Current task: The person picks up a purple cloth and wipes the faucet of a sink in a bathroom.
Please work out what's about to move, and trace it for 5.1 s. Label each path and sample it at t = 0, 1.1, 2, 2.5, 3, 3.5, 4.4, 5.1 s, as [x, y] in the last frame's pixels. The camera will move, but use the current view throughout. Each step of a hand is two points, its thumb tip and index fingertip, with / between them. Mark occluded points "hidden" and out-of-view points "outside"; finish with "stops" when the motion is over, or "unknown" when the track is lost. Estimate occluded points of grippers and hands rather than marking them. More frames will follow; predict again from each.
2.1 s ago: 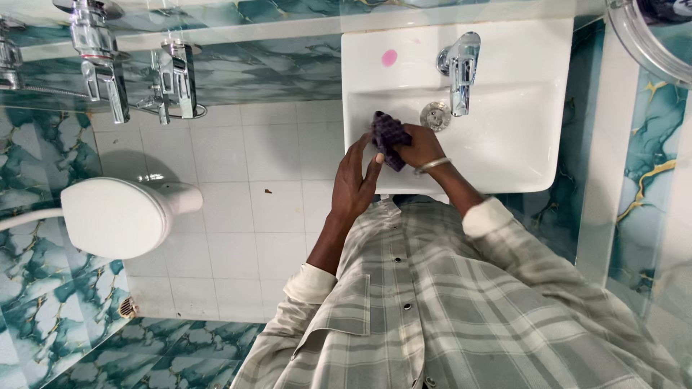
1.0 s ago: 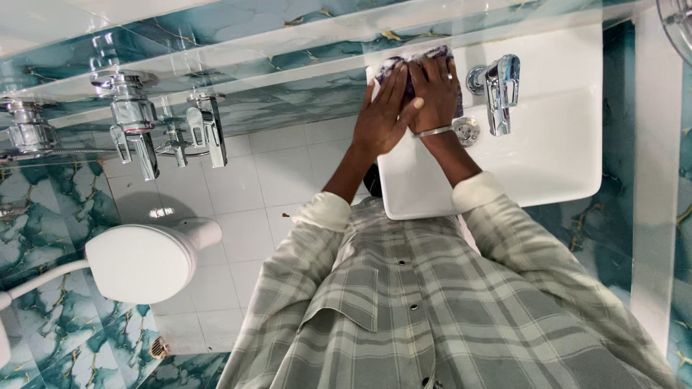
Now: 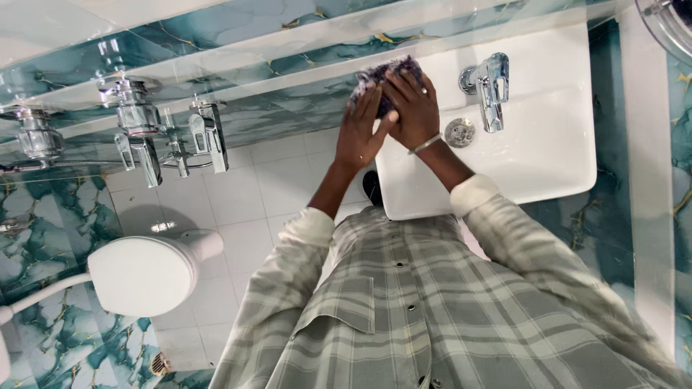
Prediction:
purple checked cloth: [386, 82] [438, 71] [447, 65] [555, 47] [490, 95] [499, 73] [503, 88] [454, 86]
left hand: [391, 115]/[375, 88] [443, 117]/[426, 83] [437, 92]/[428, 66] [518, 113]/[532, 59] [480, 51]/[483, 44] [469, 61]/[479, 50] [509, 66]/[502, 47] [451, 67]/[441, 47]
right hand: [386, 112]/[381, 85] [420, 107]/[433, 78] [419, 90]/[432, 64] [540, 89]/[559, 50] [480, 75]/[483, 51] [480, 82]/[490, 47] [485, 116]/[499, 125] [452, 120]/[483, 70]

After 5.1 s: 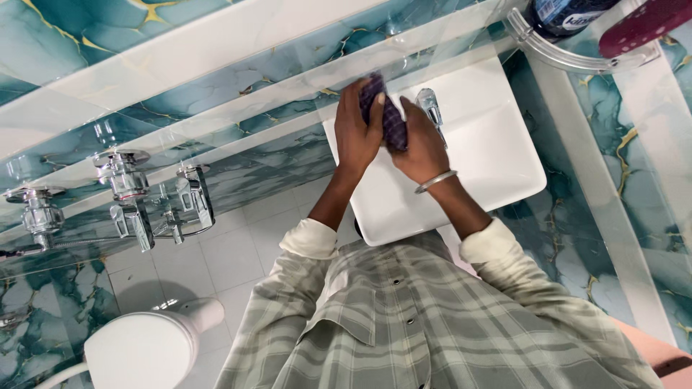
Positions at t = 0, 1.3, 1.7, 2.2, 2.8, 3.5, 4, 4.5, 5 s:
purple checked cloth: [386, 113] [361, 135] [384, 152] [390, 198] [372, 155] [363, 153] [362, 142] [361, 128] [362, 114]
left hand: [378, 98]/[367, 85] [364, 153]/[366, 132] [374, 169]/[366, 135] [384, 165]/[382, 152] [359, 143]/[360, 145] [356, 156]/[355, 131] [362, 161]/[357, 136] [354, 146]/[351, 121] [355, 139]/[355, 113]
right hand: [393, 141]/[406, 97] [373, 152]/[366, 128] [391, 147]/[396, 134] [392, 180]/[390, 178] [387, 159]/[391, 147] [373, 154]/[365, 134] [375, 150]/[373, 124] [379, 140]/[370, 122] [369, 115]/[370, 102]

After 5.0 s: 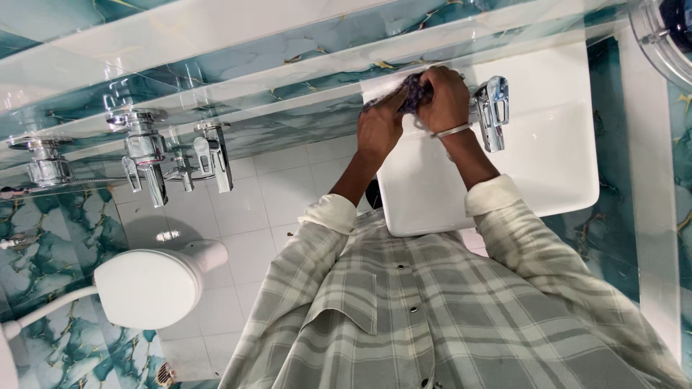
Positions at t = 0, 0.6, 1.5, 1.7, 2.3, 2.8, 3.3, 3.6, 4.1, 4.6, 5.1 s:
purple checked cloth: [412, 93] [412, 112] [420, 93] [416, 107] [420, 87] [420, 91] [425, 156] [448, 193] [402, 186] [390, 177] [379, 157]
left hand: [398, 120]/[404, 90] [394, 125]/[407, 99] [400, 110]/[409, 83] [400, 121]/[407, 94] [399, 102]/[410, 76] [403, 107]/[411, 80] [427, 176]/[420, 140] [419, 190]/[434, 173] [360, 216]/[368, 205] [404, 189]/[402, 184] [386, 163]/[363, 142]
right hand: [419, 95]/[424, 80] [429, 119]/[429, 98] [442, 105]/[438, 85] [435, 122]/[432, 105] [441, 100]/[440, 81] [439, 95]/[441, 78] [433, 169]/[445, 153] [462, 192]/[467, 166] [436, 205]/[432, 192] [379, 229]/[392, 193] [367, 196]/[392, 163]

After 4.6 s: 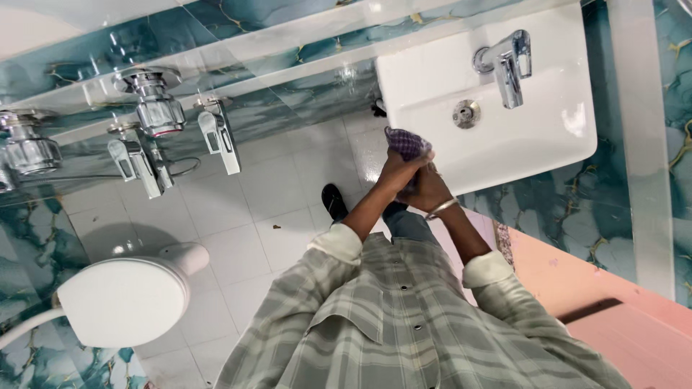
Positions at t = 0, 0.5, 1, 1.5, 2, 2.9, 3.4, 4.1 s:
purple checked cloth: [408, 145] [401, 123] [394, 92] [399, 82] [409, 121] [421, 159] [419, 154] [486, 178]
left hand: [428, 153]/[418, 152] [413, 125]/[380, 109] [374, 109]/[392, 109] [378, 87]/[389, 89] [421, 119]/[382, 101] [424, 156]/[398, 140] [421, 155]/[400, 143] [503, 144]/[512, 114]
right hand: [400, 198]/[410, 161] [388, 165]/[414, 127] [376, 124]/[374, 104] [384, 128]/[381, 92] [387, 157]/[418, 123] [403, 193]/[425, 161] [403, 192]/[430, 157] [481, 186]/[489, 164]

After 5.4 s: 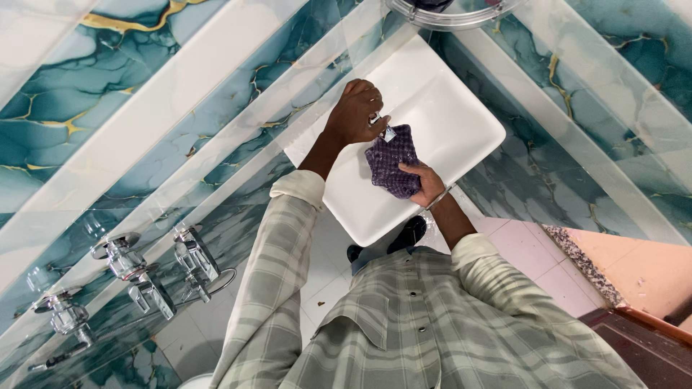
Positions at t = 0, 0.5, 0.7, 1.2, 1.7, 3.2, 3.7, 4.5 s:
purple checked cloth: [394, 162] [372, 165] [347, 142] [362, 181] [403, 205] [452, 180] [467, 171] [489, 156]
left hand: [385, 119]/[373, 118] [370, 150]/[377, 148] [345, 143]/[346, 137] [345, 143]/[359, 147] [400, 184]/[396, 191] [445, 200]/[441, 163] [442, 201]/[442, 167] [464, 184]/[465, 151]
right hand: [399, 171]/[387, 156] [379, 140]/[379, 160] [341, 160]/[351, 151] [378, 163]/[371, 156] [400, 220]/[408, 200] [446, 171]/[453, 176] [447, 156]/[456, 169] [470, 144]/[489, 149]

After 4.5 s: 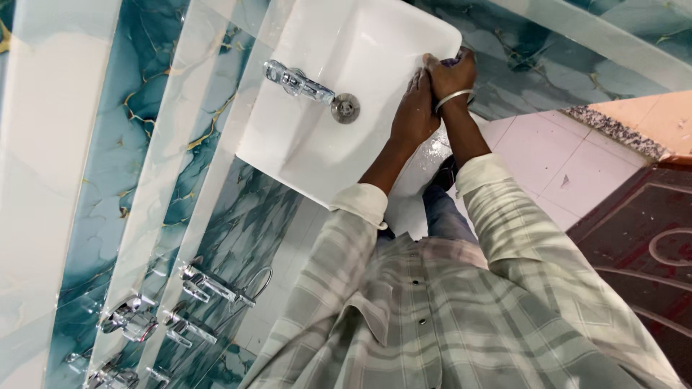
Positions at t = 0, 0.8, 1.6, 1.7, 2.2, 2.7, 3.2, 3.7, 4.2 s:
purple checked cloth: [454, 58] [457, 57] [436, 86] [430, 100] [438, 26] [418, 15] [439, 19] [430, 17] outside
left hand: [436, 106]/[422, 67] [430, 109]/[419, 72] [426, 121]/[412, 91] [421, 137]/[409, 106] [453, 80]/[422, 42] [438, 2]/[376, 28] [461, 16]/[401, 26] [471, 24]/[404, 32] [420, 6]/[361, 9]
right hand: [427, 55]/[452, 49] [421, 55]/[447, 44] [422, 83]/[426, 85] [410, 99]/[421, 96] [430, 36]/[440, 6] [387, 21]/[385, 2] [394, 32]/[396, 12] [413, 36]/[416, 8] outside

